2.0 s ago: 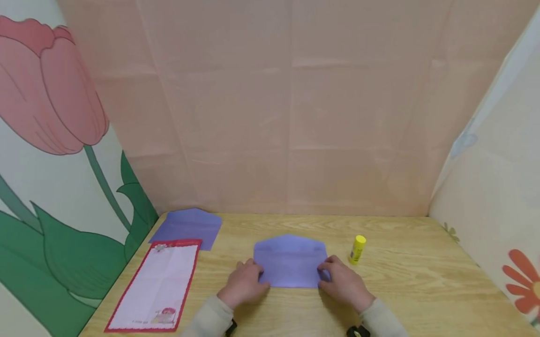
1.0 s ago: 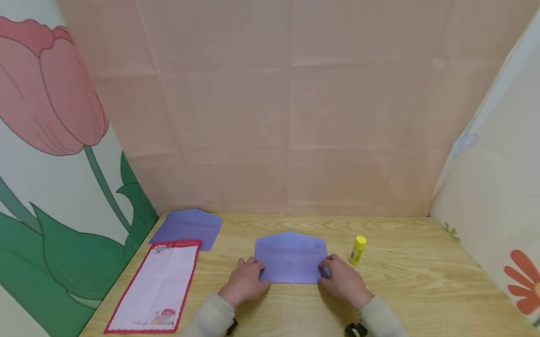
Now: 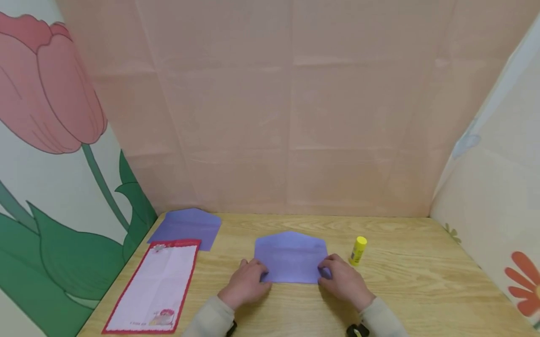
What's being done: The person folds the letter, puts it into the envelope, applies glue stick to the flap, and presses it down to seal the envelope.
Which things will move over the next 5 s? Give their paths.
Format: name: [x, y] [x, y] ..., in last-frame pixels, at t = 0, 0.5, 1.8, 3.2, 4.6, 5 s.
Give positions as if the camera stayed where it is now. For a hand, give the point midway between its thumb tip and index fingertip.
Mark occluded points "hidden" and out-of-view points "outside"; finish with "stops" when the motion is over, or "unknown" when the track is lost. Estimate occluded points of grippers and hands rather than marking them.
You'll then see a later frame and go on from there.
yellow glue stick: [358, 252] hidden [343, 252] [292, 273] [303, 267] [302, 264]
yellow glue stick cap: [361, 242] hidden [344, 241] [282, 259] [242, 262] [242, 263]
left hand: [279, 279] [281, 274] [274, 268] [294, 261] [250, 268] [261, 267]
right hand: [329, 277] [351, 246] [351, 253] [299, 278] [308, 270] [306, 264]

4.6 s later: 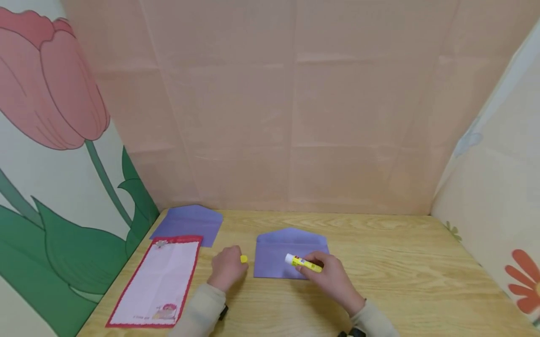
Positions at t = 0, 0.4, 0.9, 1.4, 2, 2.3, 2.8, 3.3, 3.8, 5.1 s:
yellow glue stick: [305, 264] [303, 260] [286, 244] [268, 235] [264, 238] [271, 240] [279, 239] [294, 242] [307, 241] [332, 238]
left hand: [252, 264] [262, 263] [285, 286] stops
right hand: [309, 266] [308, 261] [293, 246] [274, 238] [271, 240] [278, 243] [286, 241] [300, 246] [315, 247] [339, 242]

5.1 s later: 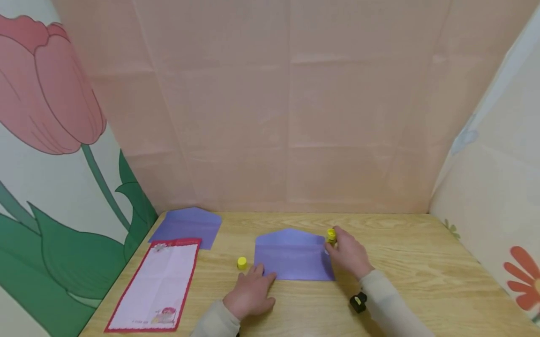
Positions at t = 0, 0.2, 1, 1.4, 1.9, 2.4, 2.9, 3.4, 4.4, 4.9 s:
yellow glue stick: [331, 239] [333, 237] [325, 238] [324, 242] [319, 246] [311, 251] [302, 260] [298, 266] stops
yellow glue stick cap: [242, 263] [242, 263] [244, 261] [245, 260] [243, 260] [256, 259] [272, 255] [278, 257] [283, 261] [285, 262]
left hand: [285, 288] [285, 288] [269, 261] [257, 257] [253, 262] [266, 259] [282, 254] [288, 254] [293, 258] [295, 260]
right hand: [338, 242] [338, 240] [337, 244] [334, 251] [329, 250] [319, 254] [310, 262] [305, 268] stops

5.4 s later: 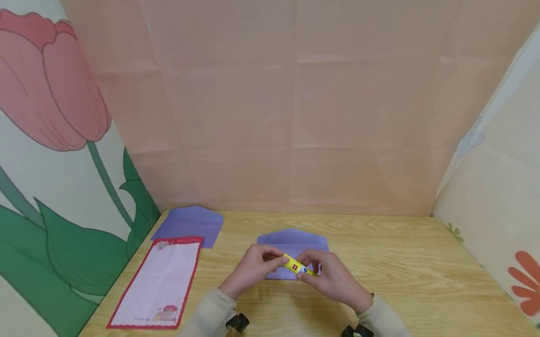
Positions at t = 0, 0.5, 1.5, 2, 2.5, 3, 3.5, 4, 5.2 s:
purple envelope: [294, 251] [294, 251] [294, 251] [294, 251] [294, 251] [295, 260] [295, 262] stops
yellow glue stick: [299, 268] [299, 269] [331, 261] [349, 251] [355, 250] stops
yellow glue stick cap: [287, 260] [288, 262] [328, 248] [351, 241] [358, 240] stops
left hand: [298, 259] [299, 263] [276, 255] [276, 253] [276, 252] [278, 256] [278, 261] [277, 264] [284, 265]
right hand: [306, 271] [307, 273] [339, 259] [359, 250] [365, 248] [368, 236] [336, 251] [314, 260] [305, 264]

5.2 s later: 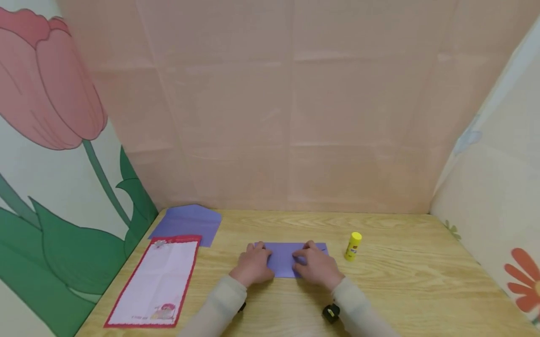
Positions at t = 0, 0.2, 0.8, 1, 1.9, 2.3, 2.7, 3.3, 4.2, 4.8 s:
purple envelope: [287, 260] [289, 260] [291, 260] [291, 260] [290, 260] [290, 260] [290, 260] [291, 259] [290, 251] [288, 237]
left hand: [281, 263] [279, 264] [282, 262] [287, 264] [274, 262] [271, 261] [272, 261] [275, 282] [276, 283] [276, 264]
right hand: [302, 262] [312, 261] [325, 259] [318, 260] [323, 261] [326, 261] [327, 261] [329, 276] [329, 275] [320, 260]

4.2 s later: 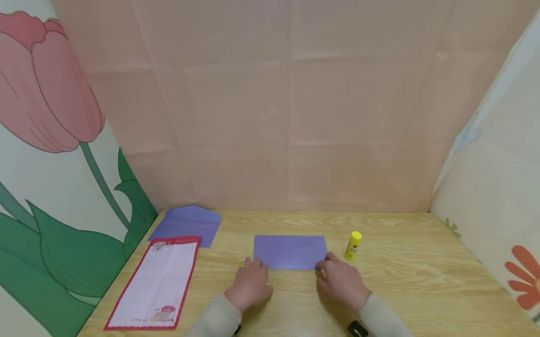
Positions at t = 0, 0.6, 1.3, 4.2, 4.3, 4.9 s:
purple envelope: [290, 252] [288, 237] [287, 230] stops
left hand: [276, 283] [276, 265] [277, 255] [178, 269] [165, 274] [155, 282]
right hand: [329, 275] [320, 260] [318, 250] [320, 252] [322, 254] [323, 266]

